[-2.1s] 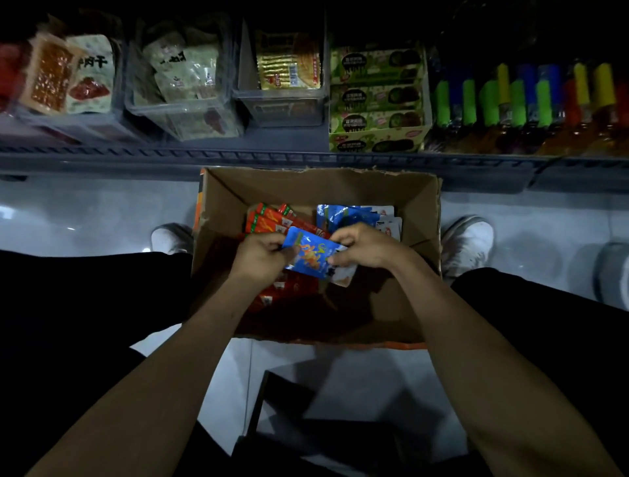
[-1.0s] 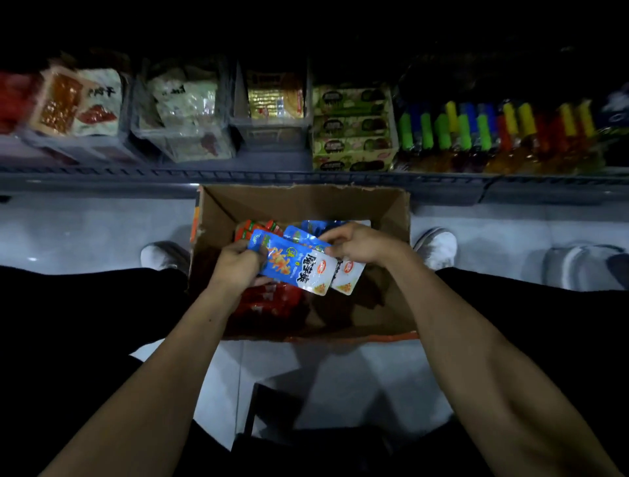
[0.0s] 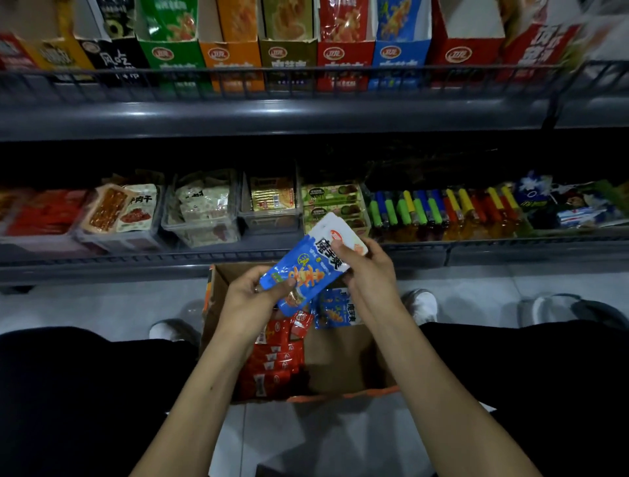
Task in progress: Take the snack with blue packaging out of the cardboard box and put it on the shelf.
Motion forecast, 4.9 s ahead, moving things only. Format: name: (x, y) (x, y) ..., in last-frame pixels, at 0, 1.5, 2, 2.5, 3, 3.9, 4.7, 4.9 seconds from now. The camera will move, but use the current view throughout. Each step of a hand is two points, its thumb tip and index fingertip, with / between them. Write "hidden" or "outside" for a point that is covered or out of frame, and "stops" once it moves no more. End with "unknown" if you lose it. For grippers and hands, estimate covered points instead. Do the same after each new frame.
blue snack packet: (313, 264) outside outside outside outside (399, 5) stops
blue snack packet: (314, 268) outside outside hidden hidden hidden hidden hidden
left hand: (294, 280)/(289, 275) (346, 102)/(379, 34) (354, 102)/(382, 25) (356, 98)/(383, 18) (353, 100)/(384, 21) (284, 285)/(292, 283) (269, 329)/(278, 323) (274, 334)/(281, 327)
right hand: (330, 247)/(338, 240) outside outside outside outside (334, 289)/(335, 285) (336, 341)/(335, 327) (339, 346)/(345, 324)

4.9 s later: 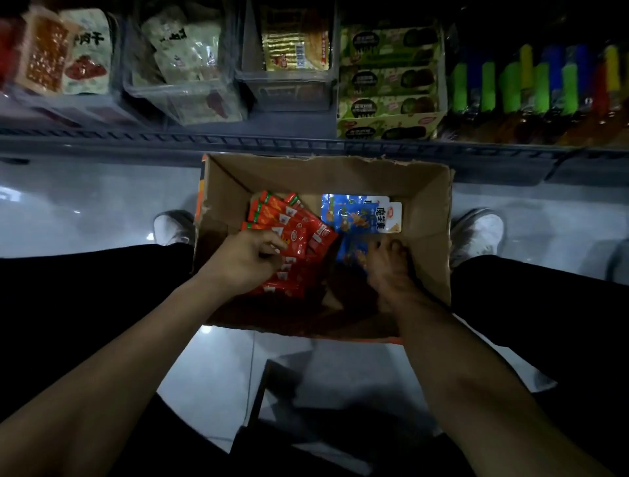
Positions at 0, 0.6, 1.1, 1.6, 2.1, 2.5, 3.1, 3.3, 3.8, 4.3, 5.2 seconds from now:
blue snack packet: (362, 250) (297, 228) (270, 257) (282, 241) (288, 234) (293, 207) (319, 198) (339, 168) (386, 100) hidden hidden
blue snack packet: hidden hidden (361, 259) (339, 242) (302, 234) (290, 212) (326, 209) (340, 174) (376, 123) hidden hidden
left hand: (282, 259)/(292, 252) (288, 226)/(284, 235) (264, 255)/(261, 253) (270, 237)/(266, 233) (280, 236)/(276, 231) (272, 218)/(261, 200) (294, 221)/(299, 211) (309, 203)/(311, 184) (352, 117)/(360, 133) unknown
right hand: (365, 266)/(376, 242) (318, 260)/(329, 214) (366, 268)/(372, 244) (325, 272)/(332, 218) (328, 273)/(331, 191) (341, 212)/(359, 191) (332, 196)/(350, 163) (349, 136)/(388, 108) (373, 101)/(429, 3) unknown

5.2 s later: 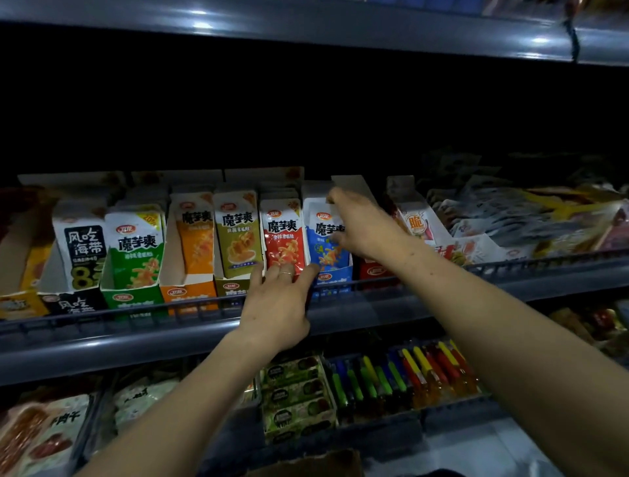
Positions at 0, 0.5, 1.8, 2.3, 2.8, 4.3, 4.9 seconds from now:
left hand: (304, 310)/(316, 256) (303, 312)/(316, 256) outside outside outside outside outside
right hand: (333, 239)/(330, 202) (337, 236)/(331, 200) outside outside outside outside outside

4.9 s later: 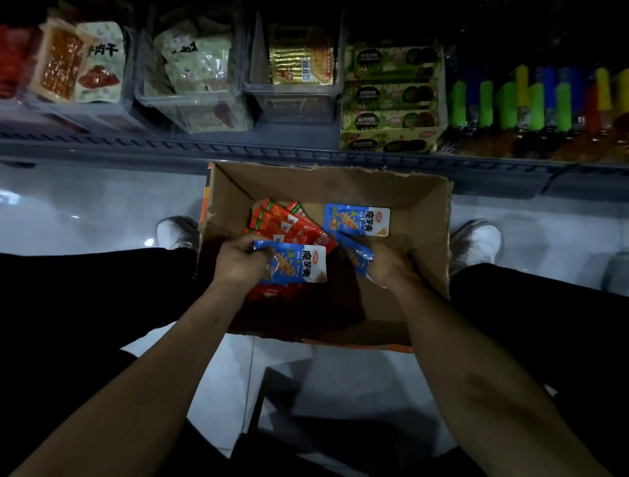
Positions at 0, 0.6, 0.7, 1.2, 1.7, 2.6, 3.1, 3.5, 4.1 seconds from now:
blue snack packet: (290, 263) (331, 244) (321, 229) (373, 199) (434, 105) hidden hidden hidden hidden
blue snack packet: (360, 256) (355, 259) (339, 242) (369, 197) (432, 113) hidden hidden hidden hidden
left hand: (272, 250)/(276, 248) (289, 227)/(291, 229) (281, 215)/(279, 218) (336, 209)/(337, 192) (385, 129)/(391, 124) unknown
right hand: (368, 262)/(368, 246) (381, 239)/(369, 242) (374, 204)/(362, 216) (383, 168)/(397, 148) (407, 110)/(490, 5) unknown

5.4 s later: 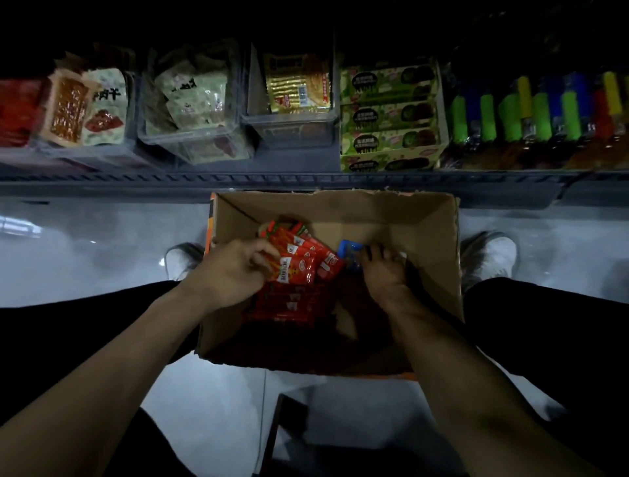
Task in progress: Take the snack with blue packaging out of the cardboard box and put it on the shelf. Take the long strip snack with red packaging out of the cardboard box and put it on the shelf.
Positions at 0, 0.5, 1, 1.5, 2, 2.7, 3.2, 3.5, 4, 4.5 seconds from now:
blue snack packet: (369, 256) (347, 246) (366, 215) hidden hidden hidden hidden hidden hidden hidden
left hand: (259, 273)/(284, 264) (286, 258)/(288, 267) (317, 244)/(311, 223) unknown
right hand: (370, 283)/(371, 264) (376, 258)/(366, 248) (450, 238)/(462, 182) unknown

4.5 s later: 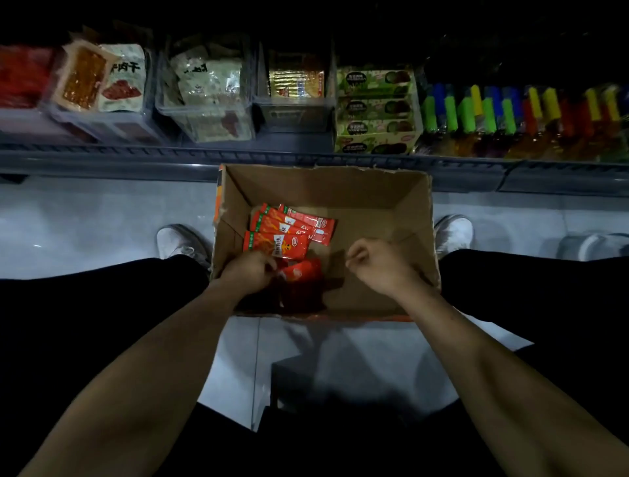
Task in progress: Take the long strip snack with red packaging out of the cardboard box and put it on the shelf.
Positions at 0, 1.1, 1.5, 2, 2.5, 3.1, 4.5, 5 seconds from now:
long red snack packet: (293, 271) (320, 225) (355, 203) (533, 72) outside outside outside outside
long red snack packet: hidden (380, 222) (395, 214) (537, 76) outside outside hidden hidden
left hand: (273, 277)/(277, 272) (309, 222)/(310, 219) (342, 195)/(339, 198) (454, 47)/(461, 26) outside outside outside (356, 140)/(368, 134)
right hand: (346, 261)/(345, 257) (385, 209)/(397, 205) (414, 168)/(405, 173) (514, 55)/(572, 3) unknown

